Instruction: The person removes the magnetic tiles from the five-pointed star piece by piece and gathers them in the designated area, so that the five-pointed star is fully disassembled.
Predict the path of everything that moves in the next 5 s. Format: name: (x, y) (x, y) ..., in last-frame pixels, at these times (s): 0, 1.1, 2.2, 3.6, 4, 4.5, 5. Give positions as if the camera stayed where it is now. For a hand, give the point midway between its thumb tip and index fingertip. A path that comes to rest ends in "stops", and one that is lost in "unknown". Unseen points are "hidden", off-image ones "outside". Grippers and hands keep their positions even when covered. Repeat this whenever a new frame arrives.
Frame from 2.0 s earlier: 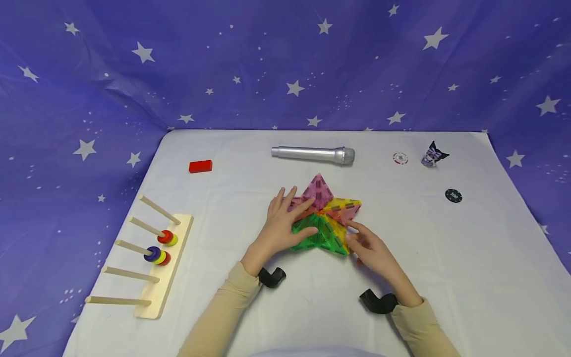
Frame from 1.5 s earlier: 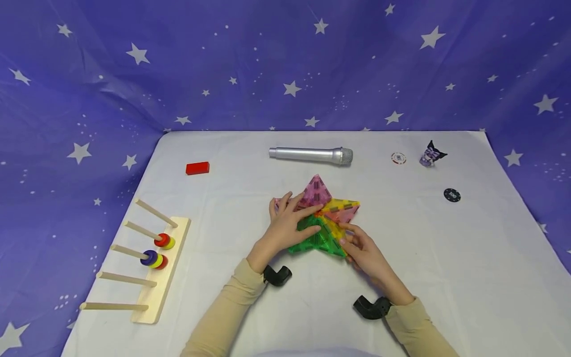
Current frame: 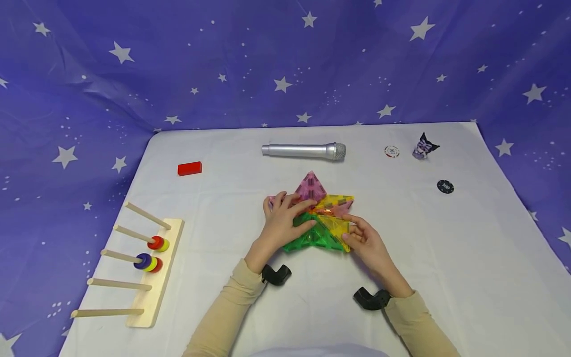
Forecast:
yellow triangular magnetic tile: (336, 229) (423, 199) stops
right hand: (343, 226) (431, 199) (386, 209) (327, 240) (331, 238) stops

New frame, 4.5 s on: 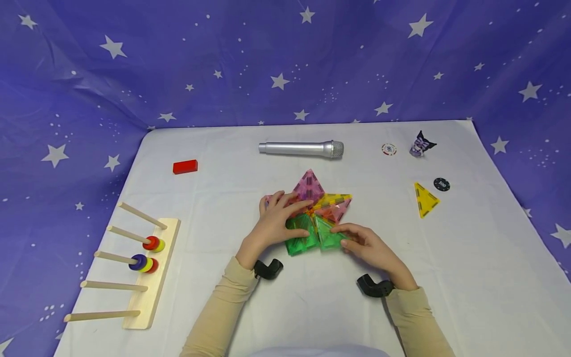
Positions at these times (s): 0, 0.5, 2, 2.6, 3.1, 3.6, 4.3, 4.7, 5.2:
green triangular magnetic tile: (328, 234) (327, 234) (325, 233) (325, 234) (323, 246) (379, 193) (388, 191) stops
right hand: (335, 238) (333, 235) (331, 234) (331, 237) (331, 242) (385, 199) (396, 200) (363, 211) (326, 229)

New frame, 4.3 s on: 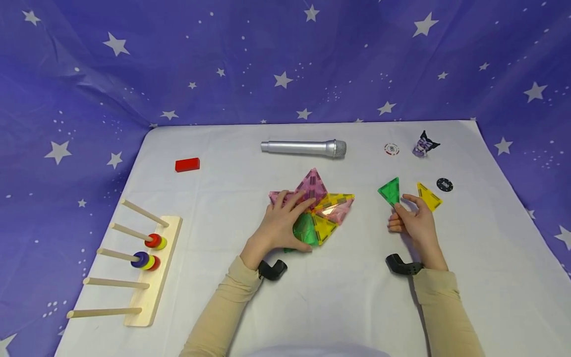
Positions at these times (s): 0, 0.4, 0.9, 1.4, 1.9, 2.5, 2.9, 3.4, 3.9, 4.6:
yellow triangular magnetic tile: (323, 229) (323, 229) (323, 229) (323, 228) (323, 229) (327, 224) (359, 195) (359, 183) (354, 184) (353, 186)
right hand: (399, 200) (365, 211) (328, 229) (323, 230) (323, 232) (330, 227) (359, 198) (360, 183) (354, 185) (364, 185)

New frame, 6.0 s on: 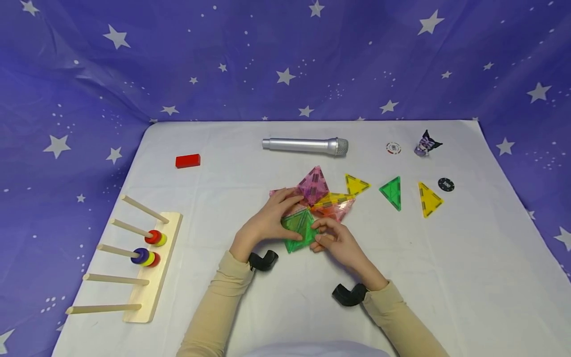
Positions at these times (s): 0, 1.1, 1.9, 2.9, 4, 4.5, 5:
green triangular magnetic tile: (304, 231) (305, 230) (307, 229) (357, 224) (437, 235) stops
left hand: (302, 218) (302, 216) (301, 215) (299, 219) (298, 216) (293, 208) (291, 206)
right hand: (312, 234) (315, 231) (318, 230) (367, 225) (451, 240) (400, 227) (308, 233)

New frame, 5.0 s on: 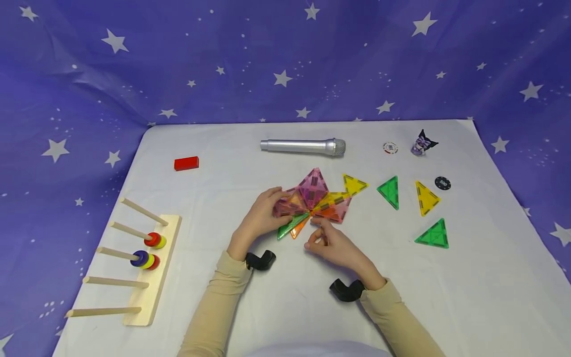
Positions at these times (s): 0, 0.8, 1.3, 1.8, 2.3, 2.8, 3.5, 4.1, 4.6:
right hand: (307, 233) (304, 230) (303, 229) (300, 229) (301, 226) (302, 226) (301, 224) (301, 222) (299, 219)

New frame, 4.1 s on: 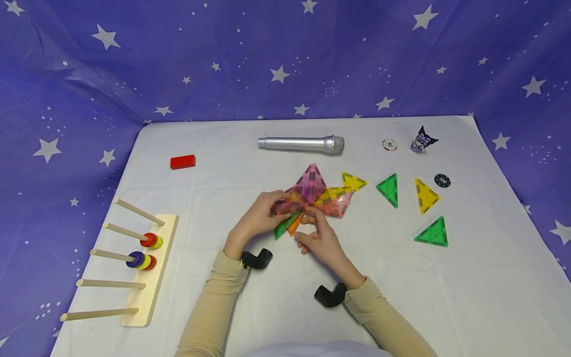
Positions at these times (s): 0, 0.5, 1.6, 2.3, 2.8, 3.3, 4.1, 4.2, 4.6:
green triangular magnetic tile: (285, 226) (286, 224) (288, 218) (291, 217) (294, 217) (294, 217) (300, 212) stops
right hand: (299, 222) (297, 219) (295, 218) (290, 229) (289, 230) (293, 233) (298, 229) (298, 229) (302, 225)

